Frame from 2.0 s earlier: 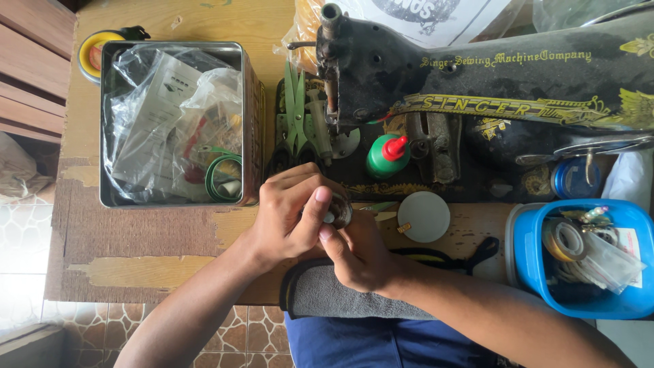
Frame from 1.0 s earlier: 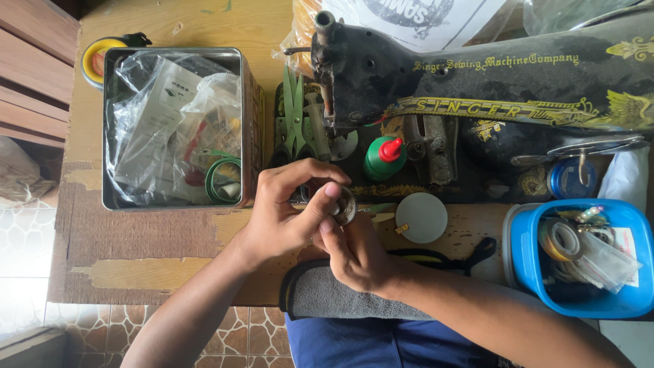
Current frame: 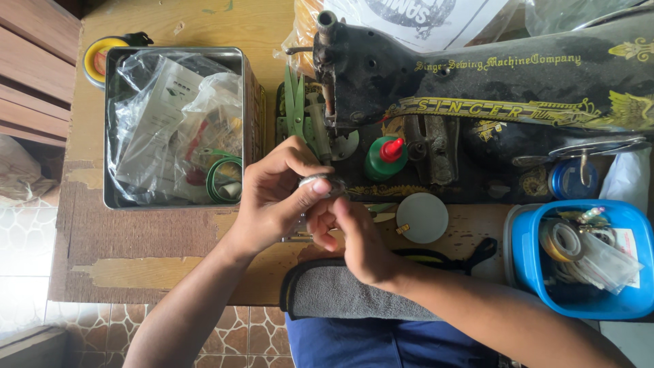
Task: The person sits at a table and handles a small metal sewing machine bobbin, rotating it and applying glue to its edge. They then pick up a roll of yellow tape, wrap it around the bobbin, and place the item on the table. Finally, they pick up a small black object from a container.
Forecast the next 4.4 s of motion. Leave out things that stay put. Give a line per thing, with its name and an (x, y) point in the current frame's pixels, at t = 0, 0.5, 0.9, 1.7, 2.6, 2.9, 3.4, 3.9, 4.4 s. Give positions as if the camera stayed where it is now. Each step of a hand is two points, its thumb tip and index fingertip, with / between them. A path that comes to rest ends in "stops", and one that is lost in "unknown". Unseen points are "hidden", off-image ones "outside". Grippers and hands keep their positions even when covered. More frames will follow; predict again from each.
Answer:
round metal bobbin part: (322, 185) (321, 187) (312, 185) (316, 210) hidden hidden hidden (298, 217) (306, 213)
left hand: (326, 186)/(325, 179) (332, 193)/(333, 185) (335, 187)/(316, 191) (332, 215)/(328, 219) (338, 196)/(337, 225) (328, 175)/(334, 209) (305, 170)/(326, 200) (253, 166)/(295, 190) (261, 172)/(296, 189)
right hand: (345, 200)/(317, 230) (357, 189)/(320, 226) (338, 205)/(314, 235) (317, 238)/(315, 254) (314, 241)/(302, 254) (304, 233)/(300, 248) (287, 263)/(296, 260) (314, 216)/(320, 206) (303, 219)/(319, 190)

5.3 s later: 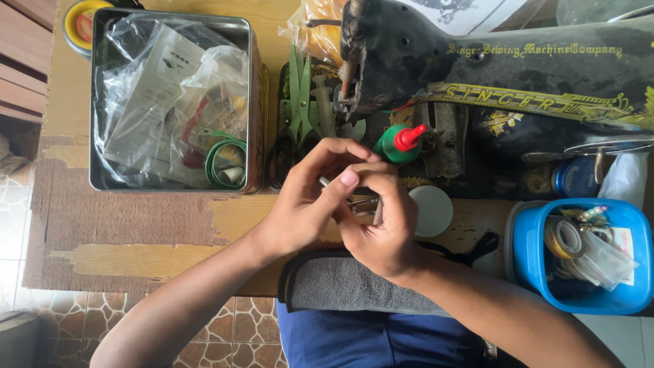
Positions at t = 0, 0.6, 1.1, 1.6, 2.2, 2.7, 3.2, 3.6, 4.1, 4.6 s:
round metal bobbin part: (331, 188) (335, 190) (339, 192) (356, 207) (398, 279) (393, 269) (396, 260) (390, 255) (391, 256) (389, 251)
left hand: (354, 176)/(364, 155) (345, 168)/(362, 176) (349, 176)/(352, 153) (325, 147)/(342, 149) (349, 185)/(337, 191) (368, 268)/(363, 265) (383, 267)/(366, 255) (373, 254)/(361, 247) (377, 260)/(366, 248) (373, 258)/(363, 240)
right hand: (335, 193)/(352, 175) (338, 194)/(352, 189) (328, 202)/(351, 179) (335, 199)/(354, 190) (376, 273)/(390, 264) (382, 259)/(392, 251) (380, 250)/(388, 240) (376, 254)/(380, 237) (372, 253)/(375, 235) (367, 243)/(377, 222)

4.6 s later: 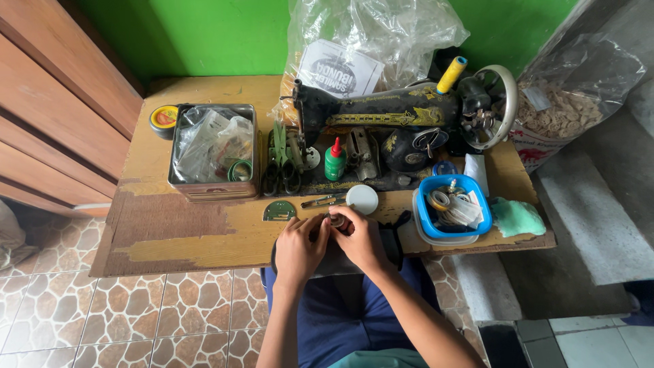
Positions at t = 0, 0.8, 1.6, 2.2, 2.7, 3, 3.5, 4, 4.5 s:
round metal bobbin part: (338, 221) (332, 218) (327, 219) (333, 217) (335, 206) stops
small roll of yellow tape: (438, 200) (438, 200) (438, 200) (438, 200) (438, 200) (438, 200) (437, 191) (391, 204) (330, 220)
left hand: (328, 222)/(322, 216) (328, 224)/(322, 218) (329, 225)/(323, 217) (328, 225)/(324, 217) (386, 225)/(382, 209) (424, 227)/(420, 204) (422, 220)/(417, 204) (364, 209)/(362, 194) (319, 225)/(315, 217)
right hand: (327, 224)/(331, 210) (329, 234)/(326, 216) (328, 226)/(330, 217) (340, 232)/(340, 227) (435, 212)/(439, 202) (439, 209)/(446, 191) (438, 207)/(446, 195) (393, 220)/(395, 208) (342, 231)/(334, 225)

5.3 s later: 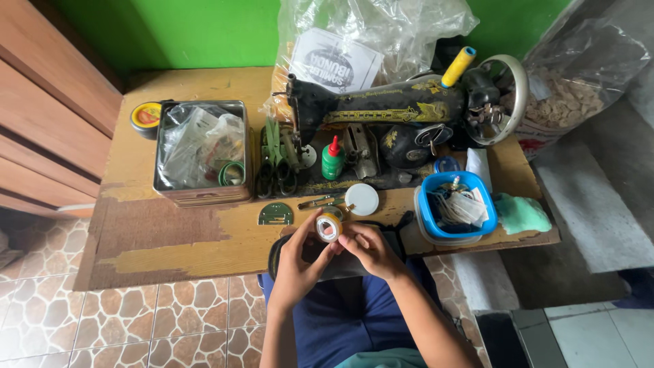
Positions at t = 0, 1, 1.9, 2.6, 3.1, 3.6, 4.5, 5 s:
left hand: (335, 249)/(321, 209) (329, 244)/(329, 230) (328, 244)/(329, 230) (324, 244)/(325, 230) (318, 244)/(324, 235) (320, 244)/(323, 249) (321, 245)/(326, 243) (314, 244)/(323, 231)
right hand: (342, 239)/(330, 235) (338, 246)/(327, 227) stops

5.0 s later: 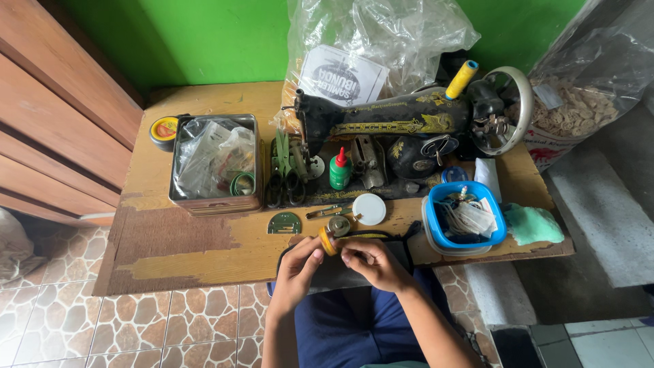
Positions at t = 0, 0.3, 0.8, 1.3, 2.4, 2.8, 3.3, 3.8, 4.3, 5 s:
left hand: (322, 253)/(331, 240) (327, 254)/(330, 256) (325, 255)/(330, 250) (326, 253)/(331, 247) (323, 254)/(331, 249) (324, 253)/(329, 248) (322, 253)/(328, 254) (324, 252)/(334, 249) (326, 254)/(329, 258) (324, 252)/(330, 246)

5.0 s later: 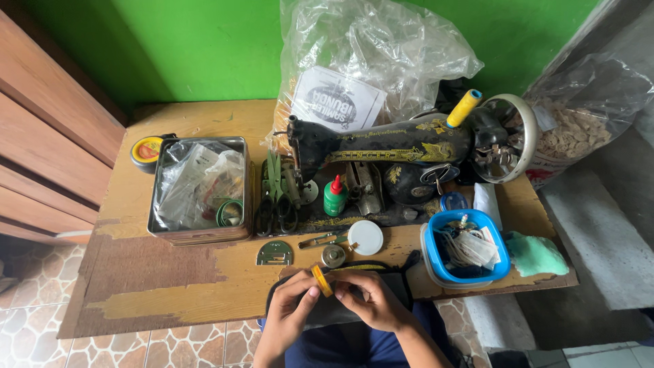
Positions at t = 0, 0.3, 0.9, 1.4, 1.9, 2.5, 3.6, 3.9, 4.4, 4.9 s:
small roll of yellow tape: (322, 281) (322, 280) (326, 281) (321, 279) (327, 279) (330, 281) (331, 275) (331, 281) (337, 283) (342, 280)
left hand: (318, 290)/(326, 283) (319, 289)/(326, 284) (318, 283)/(324, 290) (326, 297)/(328, 285) (332, 298)/(327, 294) (332, 295)/(325, 294) (330, 297)/(320, 271) (336, 302)/(330, 266) (337, 301)/(331, 270) (330, 290)/(332, 281)
right hand: (337, 294)/(327, 278) (337, 294)/(328, 281) (337, 295)/(326, 280) (333, 291)/(327, 281) (333, 290)/(333, 287) (332, 293)/(325, 288) (336, 298)/(325, 279) (338, 302)/(327, 292) (340, 307)/(332, 300) (350, 292)/(341, 299)

